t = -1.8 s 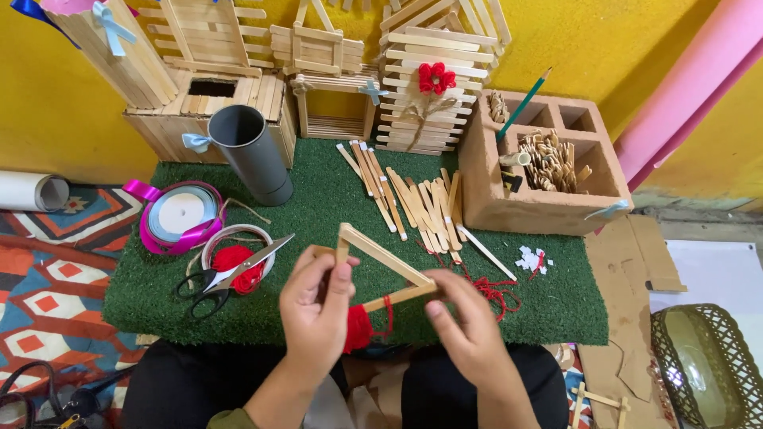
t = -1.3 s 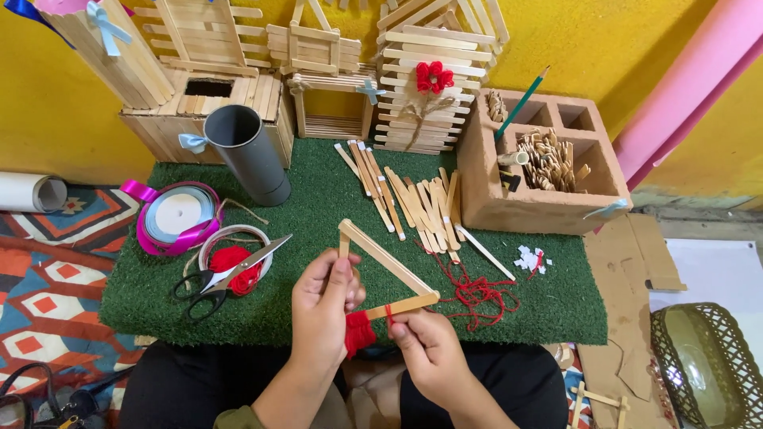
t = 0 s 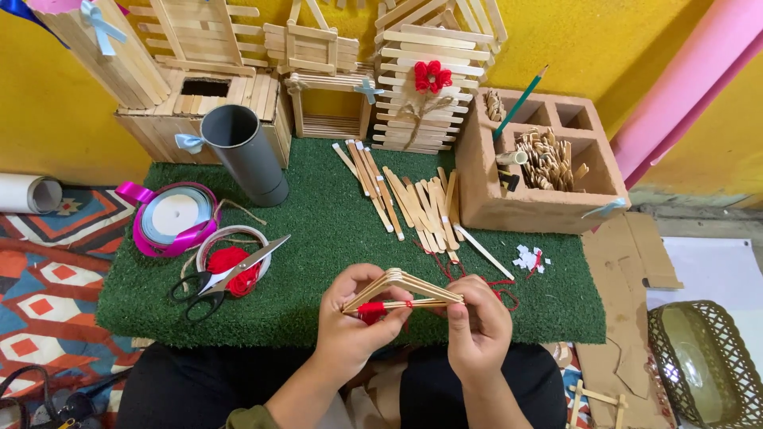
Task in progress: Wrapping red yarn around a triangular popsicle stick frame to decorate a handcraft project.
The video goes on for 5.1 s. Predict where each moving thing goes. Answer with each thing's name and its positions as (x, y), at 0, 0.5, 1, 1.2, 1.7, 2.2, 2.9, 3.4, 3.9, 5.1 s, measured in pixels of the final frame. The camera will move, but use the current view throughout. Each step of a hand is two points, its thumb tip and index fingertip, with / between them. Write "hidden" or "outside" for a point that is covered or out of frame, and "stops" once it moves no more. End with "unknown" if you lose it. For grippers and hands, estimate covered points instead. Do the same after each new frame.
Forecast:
triangular popsicle stick frame with red yarn fringe: (401, 294) (403, 292) (416, 283) (415, 273) (412, 269) (409, 267) (400, 275) (409, 261) (406, 266) (414, 266)
left hand: (409, 312)/(389, 285) (412, 310)/(385, 280) (405, 305)/(387, 277) (414, 318)/(402, 273) (384, 285)/(392, 284) (380, 280)/(388, 291) (368, 273)/(378, 281) (386, 294)/(370, 243) (394, 291)/(386, 267) (397, 298)/(377, 262)
right hand: (454, 306)/(441, 304) (458, 303)/(444, 302) (471, 300)/(454, 301) (471, 293)/(454, 300) (399, 319)/(400, 296) (413, 303)/(405, 303) (397, 329)/(388, 338) (456, 291)/(444, 289) (453, 294)/(446, 286) (461, 291)/(448, 285)

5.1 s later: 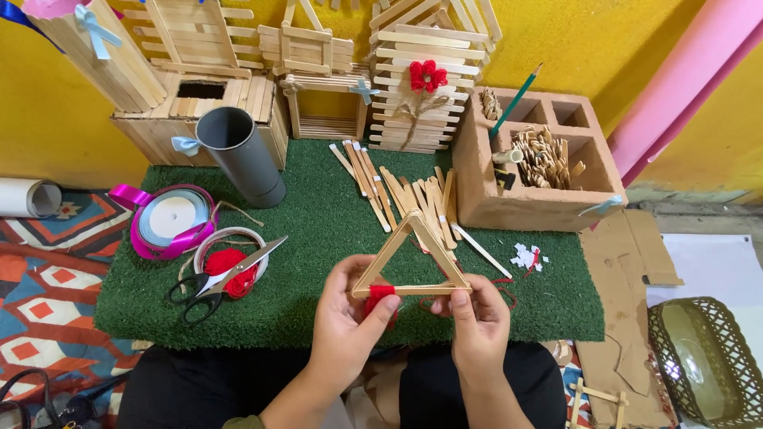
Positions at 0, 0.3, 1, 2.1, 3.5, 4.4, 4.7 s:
triangular popsicle stick frame with red yarn fringe: (411, 266) (413, 264) (422, 281) (444, 264) (355, 245) (416, 233) (377, 286)
left hand: (394, 298)/(374, 263) (397, 300)/(411, 302) (391, 314)/(394, 345) (389, 350)/(388, 372) (327, 355)/(336, 335) (368, 410)/(368, 394) (317, 330)/(328, 303)
right hand: (458, 290)/(445, 284) (460, 290)/(449, 285) (471, 285)/(436, 268) (475, 263)/(459, 287) (382, 242)/(377, 264) (450, 238)/(427, 257) (410, 280)/(393, 296)

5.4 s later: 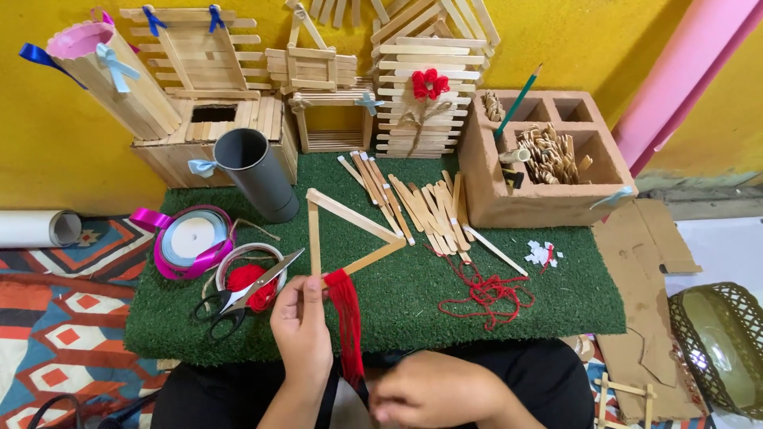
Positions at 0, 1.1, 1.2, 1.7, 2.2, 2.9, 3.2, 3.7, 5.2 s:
triangular popsicle stick frame with red yarn fringe: (345, 240) (371, 236) (374, 239) (370, 243) stops
single strand of red yarn: hidden (469, 283) (475, 280) (508, 277) (481, 313) (398, 241) (383, 233) (395, 244) (429, 239)
left hand: (312, 282)/(325, 280) (336, 263)/(346, 257) (338, 265)/(346, 259) (338, 273)/(337, 264) (361, 285)/(357, 271) (400, 243)/(419, 233) (382, 237)/(388, 247) (391, 253)/(397, 272) (390, 264)/(401, 266)
right hand: (378, 420)/(383, 419) (477, 284)/(478, 286) (486, 278)/(485, 277) (533, 261)/(530, 264) (486, 327)/(480, 327) (402, 236)/(404, 236) (387, 222)/(386, 225) (402, 242)/(400, 235) (461, 226)/(464, 218)

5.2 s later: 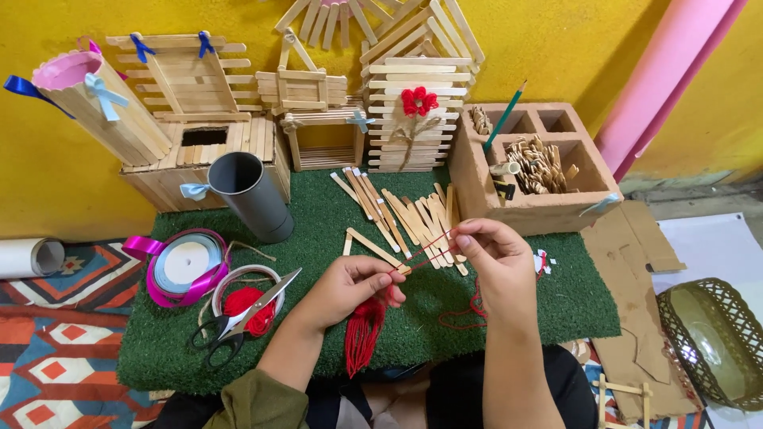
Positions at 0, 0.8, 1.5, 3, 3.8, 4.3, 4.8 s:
single strand of red yarn: (428, 251) (433, 256) (438, 253) (437, 259) (441, 256) (448, 259) (443, 300)
left hand: (390, 278)/(402, 279) (393, 279)/(399, 283) (391, 286)/(399, 283) (378, 273)/(381, 275) (388, 279)/(394, 276) (396, 284)/(404, 283) (435, 311)/(443, 280)
right hand: (459, 238)/(461, 229) (475, 229)/(481, 225) (493, 224)/(499, 222) (500, 245)/(490, 247) (508, 238)/(503, 228) (500, 241)/(498, 229) (441, 299)/(434, 295)

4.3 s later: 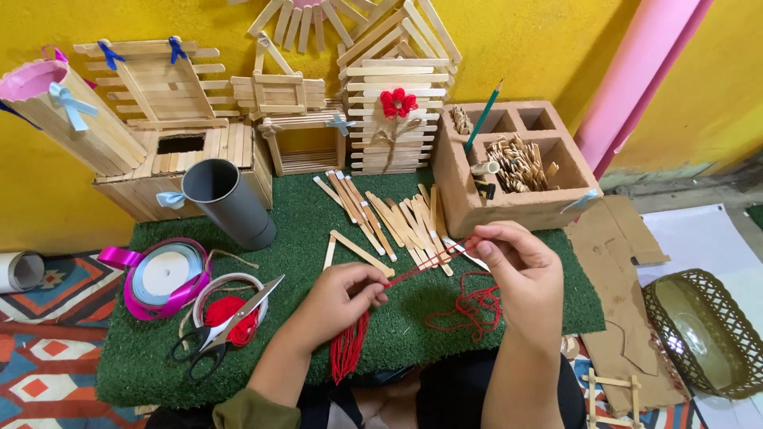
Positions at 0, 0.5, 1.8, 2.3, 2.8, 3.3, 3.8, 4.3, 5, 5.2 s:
triangular popsicle stick frame with red yarn fringe: (349, 262) (349, 262) (349, 262) (349, 262) (351, 271) (377, 276) (384, 283) (364, 274) (370, 277) (349, 269)
single strand of red yarn: (432, 261) (424, 304) (379, 301) (415, 272) (413, 269) (381, 292) (380, 296) (360, 292) (371, 288) (374, 294)
left hand: (380, 288)/(389, 287) (416, 316)/(425, 283) (392, 300)/(408, 291) (338, 272)/(306, 239) (326, 277)/(330, 262) (351, 291)/(372, 278) (375, 297)/(377, 282) (346, 278)/(355, 282) (358, 286)/(360, 285) (338, 277)/(339, 277)
right hand: (482, 243)/(479, 230) (422, 303)/(415, 299) (392, 314)/(384, 284) (428, 285)/(433, 297) (425, 279)/(426, 288) (395, 296)/(389, 290) (388, 295)/(384, 295) (382, 299)/(383, 308) (384, 293)/(378, 288) (387, 299)/(383, 308)

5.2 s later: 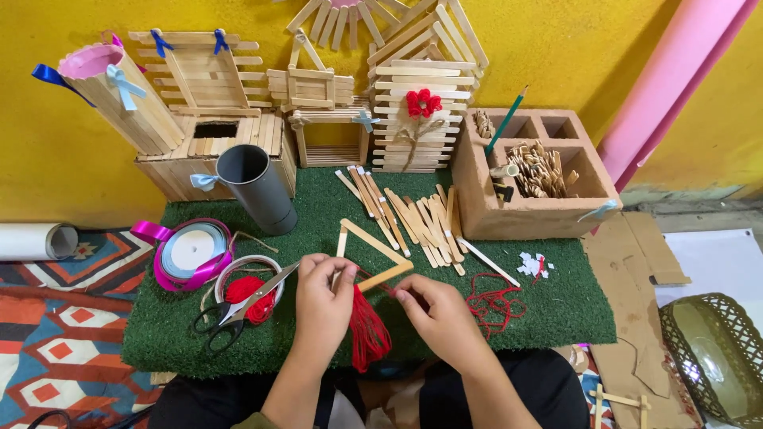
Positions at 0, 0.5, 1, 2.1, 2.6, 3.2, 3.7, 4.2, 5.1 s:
triangular popsicle stick frame with red yarn fringe: (364, 262) (363, 267) (371, 274) (379, 282) stops
single strand of red yarn: (386, 288) (397, 292) (399, 292) (393, 283) (393, 292) (384, 292) (395, 288) (406, 295) (408, 296)
left hand: (353, 269)/(354, 269) (357, 279)/(353, 283) (386, 285)/(392, 295) (396, 303)/(399, 304) (385, 295)/(385, 298) (376, 285)/(374, 287) (388, 291)/(387, 291) (400, 299)/(401, 302) (403, 299)/(407, 300)
right hand: (398, 293)/(394, 302) (426, 298)/(413, 293) (412, 292)/(406, 298) (423, 285)/(408, 278) (408, 298)/(403, 302) (415, 300)/(405, 304) (404, 291)/(399, 275) (418, 289)/(415, 293) (410, 304)/(410, 298)

